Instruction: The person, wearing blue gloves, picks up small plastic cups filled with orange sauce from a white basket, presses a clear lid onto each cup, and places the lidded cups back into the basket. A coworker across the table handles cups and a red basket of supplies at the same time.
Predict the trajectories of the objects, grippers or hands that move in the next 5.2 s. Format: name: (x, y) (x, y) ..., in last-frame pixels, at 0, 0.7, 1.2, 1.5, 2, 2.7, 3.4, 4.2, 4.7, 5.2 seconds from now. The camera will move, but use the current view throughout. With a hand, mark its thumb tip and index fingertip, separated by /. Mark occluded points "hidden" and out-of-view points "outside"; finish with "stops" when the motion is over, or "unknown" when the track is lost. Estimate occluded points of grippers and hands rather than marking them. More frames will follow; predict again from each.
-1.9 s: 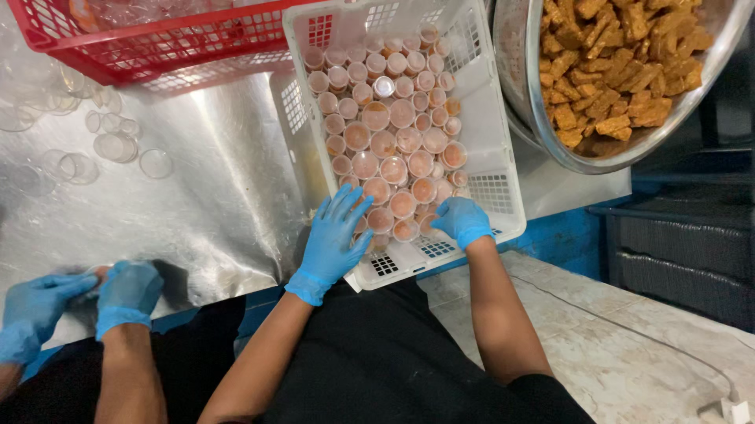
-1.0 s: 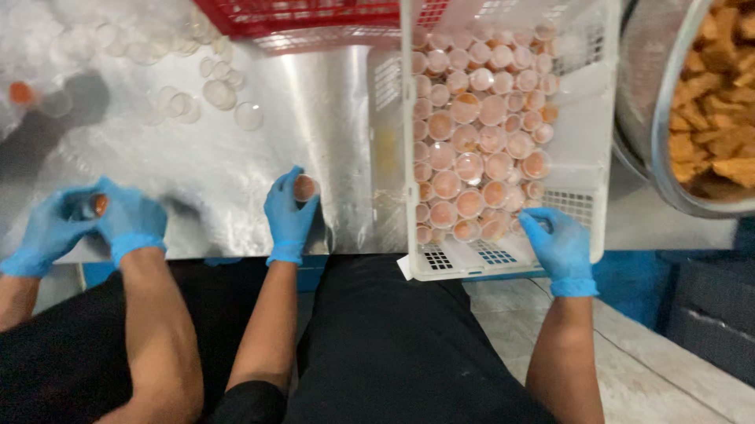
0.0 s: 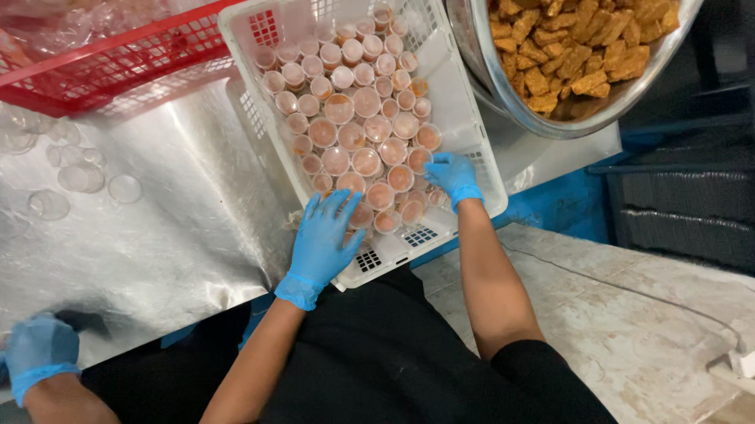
small lidded cup of orange sauce: hidden hidden hidden hidden (189, 241) (216, 234) (424, 189) stops
left hand: (363, 232)/(359, 192) (285, 257)/(267, 236) (273, 264)/(259, 249) (271, 262)/(257, 248) (261, 261)/(255, 255) (206, 235)/(202, 238) (357, 244)/(346, 205) (353, 245)/(350, 214) (321, 230)/(325, 216) (223, 250)/(180, 251)
right hand: (421, 159)/(421, 156) (436, 201)/(445, 207) (430, 196)/(438, 201) (429, 196)/(439, 202) (428, 198)/(437, 202) (414, 207)/(420, 210) (435, 192)/(439, 178) (432, 188)/(437, 181) (454, 186)/(456, 180) (445, 181)/(445, 174)

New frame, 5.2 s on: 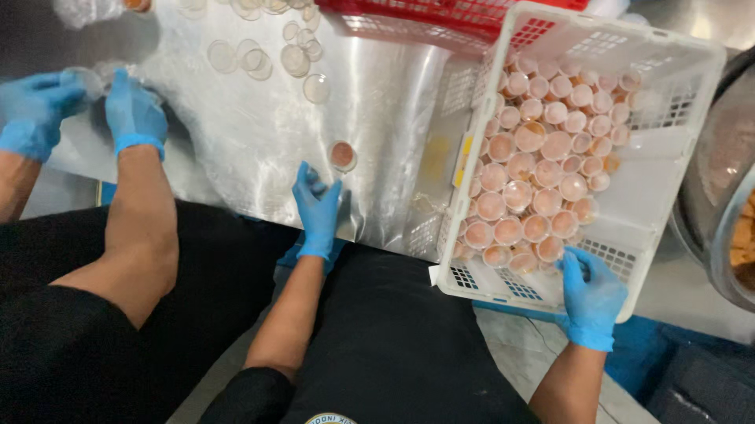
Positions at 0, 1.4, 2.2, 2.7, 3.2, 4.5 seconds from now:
small lidded cup of orange sauce: (342, 154) (583, 255) (573, 241) stops
small lidded cup of orange sauce: hidden hidden hidden hidden (309, 147) (543, 262)
left hand: (341, 183)/(309, 162) (482, 276)/(502, 251) (485, 276)/(501, 252) (418, 217)/(426, 209) (319, 205)/(315, 201) (468, 271)/(486, 228)
right hand: (569, 256)/(572, 251) (585, 245)/(580, 243) (562, 255)/(567, 236) (571, 272)/(575, 267) (538, 255)/(538, 251) (550, 262)/(557, 251)

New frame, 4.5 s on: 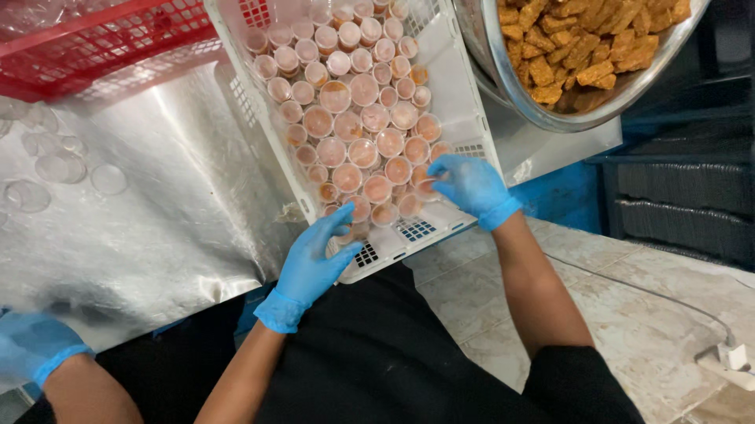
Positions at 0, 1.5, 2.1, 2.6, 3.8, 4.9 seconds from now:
small lidded cup of orange sauce: (434, 188) (449, 181) (449, 181) (449, 181) (441, 193) (429, 192)
small lidded cup of orange sauce: hidden hidden (199, 219) (308, 234) hidden hidden
left hand: (359, 249)/(348, 203) (227, 257)/(222, 245) (210, 229)/(169, 224) (305, 247)/(281, 211) (420, 190)/(427, 179) (418, 175)/(420, 164)
right hand: (433, 188)/(433, 174) (439, 186)/(451, 193) (436, 191)/(444, 196) (376, 249)/(370, 218) (450, 186)/(442, 185) (436, 182)/(434, 179)

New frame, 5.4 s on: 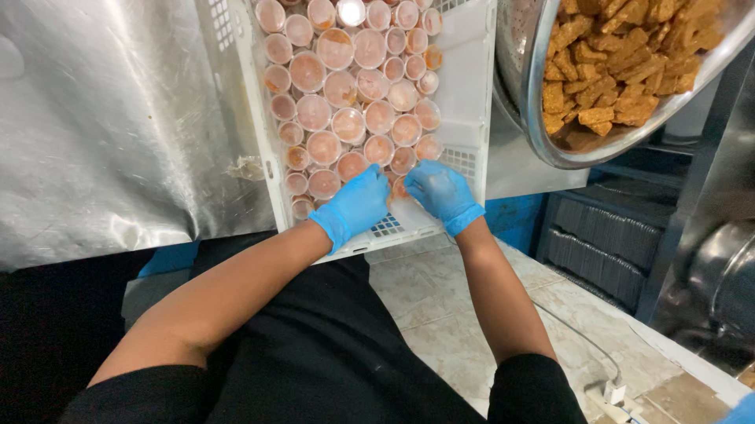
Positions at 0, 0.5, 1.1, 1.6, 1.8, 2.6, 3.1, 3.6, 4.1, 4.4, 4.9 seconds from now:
small lidded cup of orange sauce: hidden (107, 145) (115, 141) (197, 146) (299, 184) (329, 201) (336, 204) (339, 199) (350, 172) (323, 194) (316, 212)
small lidded cup of orange sauce: hidden hidden hidden hidden hidden hidden hidden (119, 150) (119, 150) (122, 149) (145, 173)
left hand: (373, 204)/(375, 199) (365, 206)/(365, 201) (153, 164)/(85, 133) (214, 165)/(173, 117) (303, 210)/(295, 151) (294, 226)/(276, 168) (297, 227)/(278, 167) (259, 204)/(237, 162) (159, 165)/(56, 125) (160, 148)/(114, 109) (183, 176)/(127, 141)
right hand: (409, 188)/(412, 184) (411, 186)/(415, 184) (434, 179)/(437, 172) (320, 211)/(322, 178) (300, 198)/(303, 163) (332, 200)/(327, 184) (339, 199)/(333, 187) (346, 196)/(341, 182) (362, 171)/(363, 154) (334, 192)/(332, 176) (323, 204)/(319, 184)

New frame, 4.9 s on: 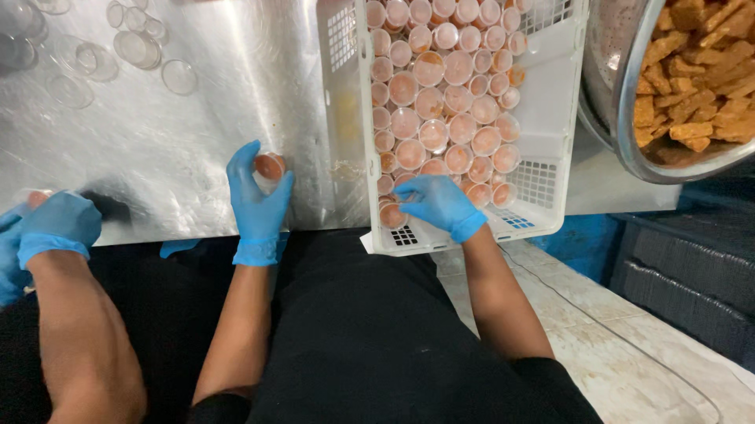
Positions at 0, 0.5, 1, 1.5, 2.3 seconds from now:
small lidded cup of orange sauce: (269, 168) (354, 190) (422, 207) (419, 208) (427, 201)
left hand: (290, 175)/(255, 144) (419, 239)/(439, 183) (401, 241)/(393, 221) (358, 216)/(359, 185) (266, 207)/(269, 200)
right hand: (401, 207)/(398, 190) (426, 205)/(424, 180) (427, 207)/(421, 193) (427, 204)/(419, 191) (475, 180)/(475, 173)

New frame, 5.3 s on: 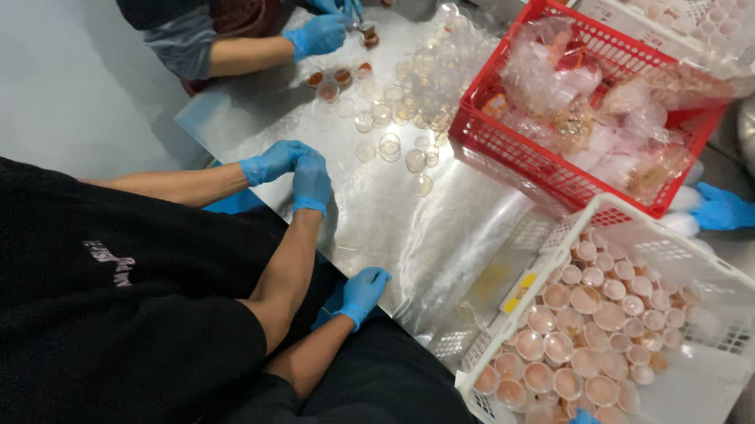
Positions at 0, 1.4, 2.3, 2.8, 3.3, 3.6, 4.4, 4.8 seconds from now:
small lidded cup of orange sauce: hidden (438, 294) (526, 413) (516, 407) (516, 407) (528, 412) hidden hidden
small lidded cup of orange sauce: hidden hidden hidden hidden hidden (410, 239) (508, 341) (555, 406)
left hand: (385, 273)/(387, 275) (433, 284)/(435, 276) (481, 365)/(492, 340) (481, 361)/(489, 336) (483, 357)/(494, 336) (465, 339)/(474, 325) (477, 344)/(498, 311) (527, 415)/(567, 390)

